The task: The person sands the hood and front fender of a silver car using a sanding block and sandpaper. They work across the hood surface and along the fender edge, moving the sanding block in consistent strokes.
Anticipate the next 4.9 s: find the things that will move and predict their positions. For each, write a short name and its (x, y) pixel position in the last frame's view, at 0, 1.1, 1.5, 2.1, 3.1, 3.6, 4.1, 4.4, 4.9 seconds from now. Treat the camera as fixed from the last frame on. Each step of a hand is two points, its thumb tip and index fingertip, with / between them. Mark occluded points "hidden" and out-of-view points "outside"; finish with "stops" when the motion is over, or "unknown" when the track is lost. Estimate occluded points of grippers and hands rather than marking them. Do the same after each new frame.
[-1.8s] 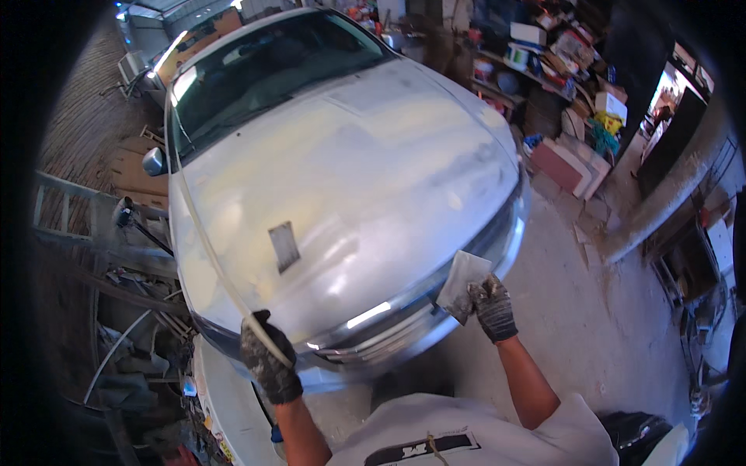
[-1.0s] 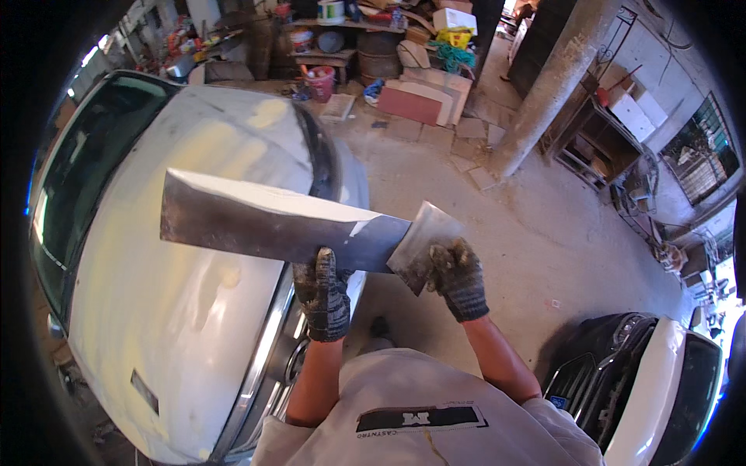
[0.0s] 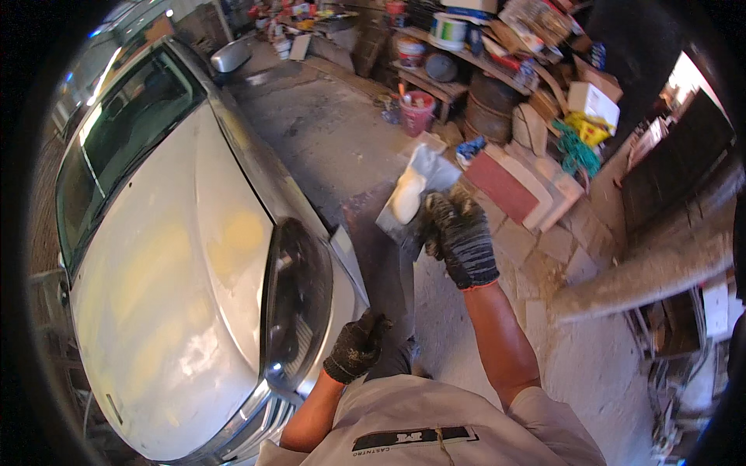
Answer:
long flexible steel spreader blade: (379, 256) (273, 425) (367, 419) hidden (381, 371) (358, 354) (324, 349) (325, 346) (234, 280)
small metal putty scraper: (416, 192) (241, 111) (147, 143) (107, 269) (114, 290) (107, 267) (130, 245) (121, 272) (146, 253)
left hand: (379, 328)/(382, 313) (312, 404)/(305, 421) (373, 377)/(371, 407) (420, 330)/(428, 357) (374, 313)/(374, 345) (356, 309)/(355, 338) (335, 307)/(322, 327) (352, 299)/(320, 326) (259, 248)/(251, 260)
right hand: (436, 207)/(432, 210) (249, 102)/(238, 102) (150, 132)/(142, 136) (110, 260)/(107, 264) (114, 270)/(111, 289) (109, 254)/(106, 264) (132, 234)/(128, 249) (120, 255)/(118, 266) (144, 239)/(142, 249)

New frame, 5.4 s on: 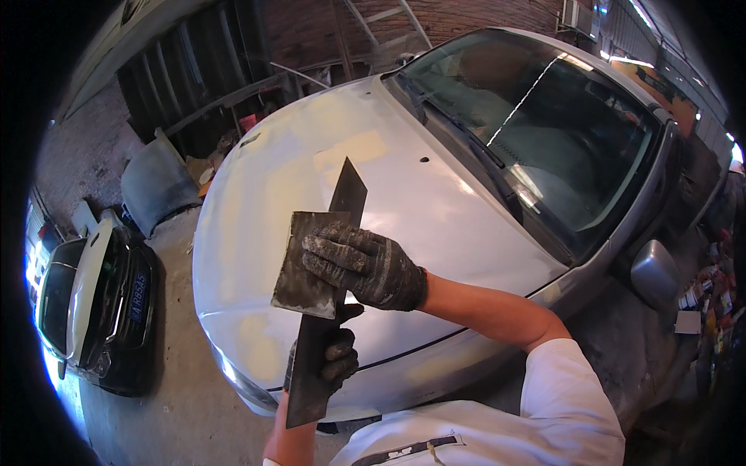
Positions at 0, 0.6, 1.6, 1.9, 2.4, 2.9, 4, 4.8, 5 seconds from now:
long flexible steel spreader blade: (325, 312) (274, 175) (347, 141) (347, 139) (353, 165) (365, 199) (339, 145) (361, 177) (372, 200)
small metal putty scraper: (312, 263) (420, 113) (386, 146) (382, 145) (394, 176) (416, 230) (382, 153) (420, 189) (442, 224)
left hand: (323, 310)/(358, 316) (256, 185)/(250, 182) (325, 153)/(327, 143) (323, 150)/(328, 142) (316, 172)/(326, 164) (320, 221)/(334, 211) (303, 162)/(313, 151) (319, 200)/(332, 191) (329, 228)/(340, 216)
right hand: (338, 278)/(311, 268) (429, 100)/(415, 85) (391, 129)/(375, 127) (388, 129)/(373, 124) (400, 154)/(382, 149) (419, 201)/(401, 189) (388, 139)/(373, 138) (413, 167)/(392, 164) (431, 195)/(409, 185)

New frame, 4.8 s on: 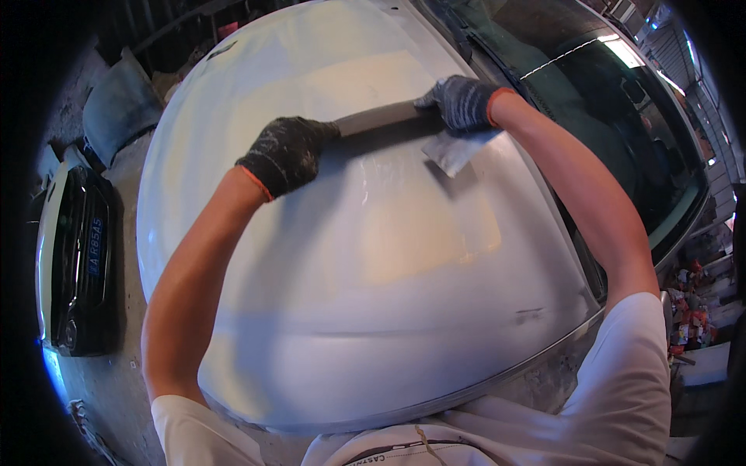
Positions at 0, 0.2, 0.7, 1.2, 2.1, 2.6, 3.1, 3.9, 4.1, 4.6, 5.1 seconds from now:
long flexible steel spreader blade: (375, 118) (390, 158) (408, 276) (400, 195) (349, 66) (366, 105) (381, 154) (410, 277) (415, 307) (342, 60) (356, 90)
small metal putty scraper: (452, 151) (474, 207) (502, 334) (513, 272) (400, 76) (433, 124) (468, 206) (487, 349) (496, 367) (397, 79) (421, 104)
left hand: (309, 146)/(329, 132) (322, 194)/(339, 177) (347, 326)/(372, 292) (321, 238)/(346, 207) (303, 75)/(317, 64) (302, 111)/(319, 102) (307, 188)/(330, 171) (326, 318)/(355, 296) (324, 344)/(364, 319) (284, 84)/(303, 68) (288, 100)/(313, 89)
right hand: (451, 120)/(419, 106) (471, 167)/(440, 144) (500, 289)/(477, 244) (504, 215)/(477, 180) (411, 59)/(390, 55) (439, 98)/(412, 92) (472, 168)/(437, 145) (493, 300)/(473, 254) (496, 319)/(480, 275) (409, 62)/(387, 56) (427, 79)/(405, 74)

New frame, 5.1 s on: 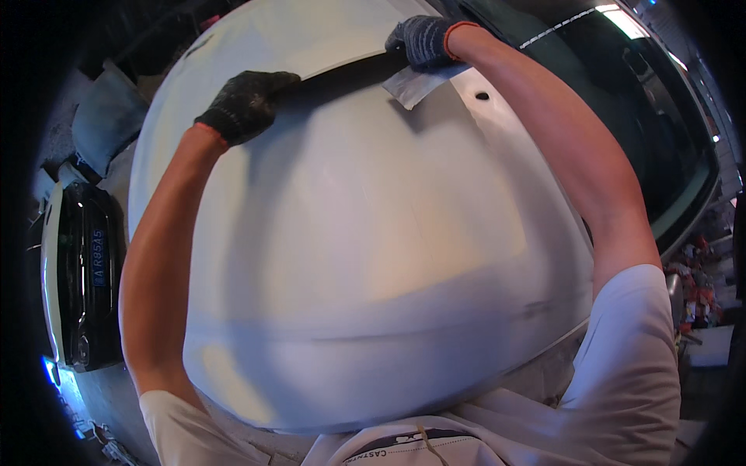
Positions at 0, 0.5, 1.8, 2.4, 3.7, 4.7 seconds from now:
long flexible steel spreader blade: (342, 76) (389, 189) (341, 32) (360, 73) (414, 294) (256, 159)
small metal putty scraper: (414, 85) (491, 255) (395, 48) (437, 94) (488, 364) (607, 218)
left hand: (269, 94)/(295, 79) (301, 233)/(333, 211) (275, 58)/(304, 38) (282, 88)/(315, 72) (319, 337)/(367, 310) (183, 275)/(188, 237)
right hand: (418, 58)/(395, 54) (485, 195)/(459, 165) (407, 28)/(387, 24) (438, 64)/(414, 61) (502, 315)/(489, 266) (624, 173)/(624, 138)

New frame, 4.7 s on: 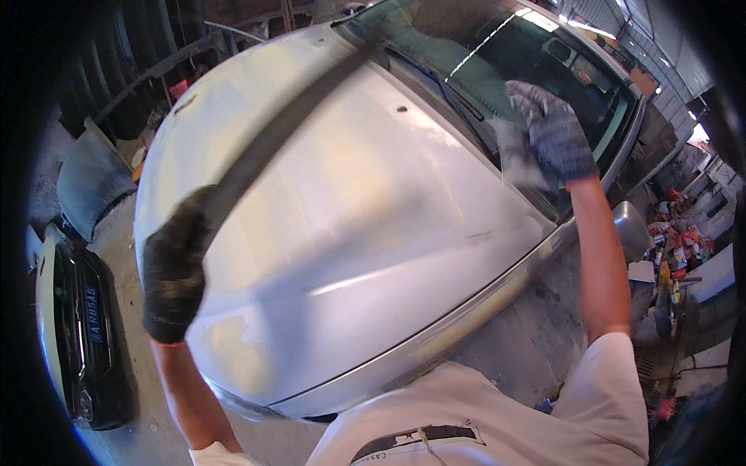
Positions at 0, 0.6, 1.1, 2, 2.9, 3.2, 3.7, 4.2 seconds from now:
long flexible steel spreader blade: (259, 151) (151, 372) (154, 348) (138, 311) (163, 284) (270, 260) (164, 311) (147, 372)
small metal putty scraper: (519, 154) (384, 49) (327, 72) (364, 118) (455, 234) (384, 174) (279, 98) (271, 131)
left hand: (201, 239)/(208, 207) (179, 388)/(181, 358) (211, 381)/(222, 349) (186, 370)/(215, 329) (194, 345)/(234, 316) (276, 322)/(311, 307) (198, 346)/(221, 327) (194, 400)/(205, 367)
right hand: (516, 115)/(508, 92) (393, 56)/(385, 51) (340, 70)/(332, 67) (389, 110)/(373, 109) (486, 237)/(461, 219) (430, 183)/(391, 163) (302, 99)/(281, 98) (284, 122)/(278, 122)

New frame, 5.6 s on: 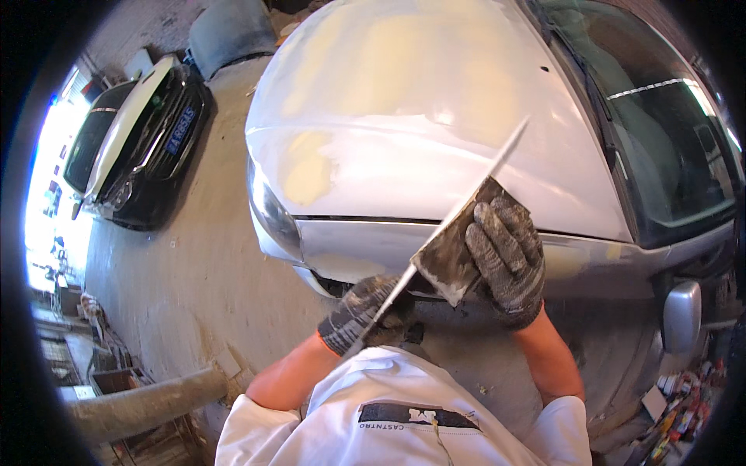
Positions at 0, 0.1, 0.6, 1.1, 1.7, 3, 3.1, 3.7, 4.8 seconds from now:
long flexible steel spreader blade: (422, 259) (408, 213) (344, 134) (339, 136) (336, 174) (325, 202) (325, 204) (349, 134) (327, 232)
small metal putty scraper: (463, 247) (476, 227) (505, 239) (374, 213) (350, 251) (333, 275) (333, 277) (375, 204) (331, 295)
left hand: (396, 274)/(418, 276) (362, 247)/(400, 249) (290, 135)/(300, 126) (284, 136)/(294, 131) (283, 175)/(303, 164) (270, 200)/(293, 191) (270, 203)/(293, 194) (289, 141)/(312, 133) (276, 226)/(295, 221)
right hand: (476, 261)/(474, 231) (502, 251)/(499, 216) (539, 219)/(546, 199) (394, 166)/(400, 140) (383, 220)/(389, 180) (382, 255)/(378, 211) (381, 259)/(377, 214) (407, 169)/(400, 145) (369, 292)/(371, 253)

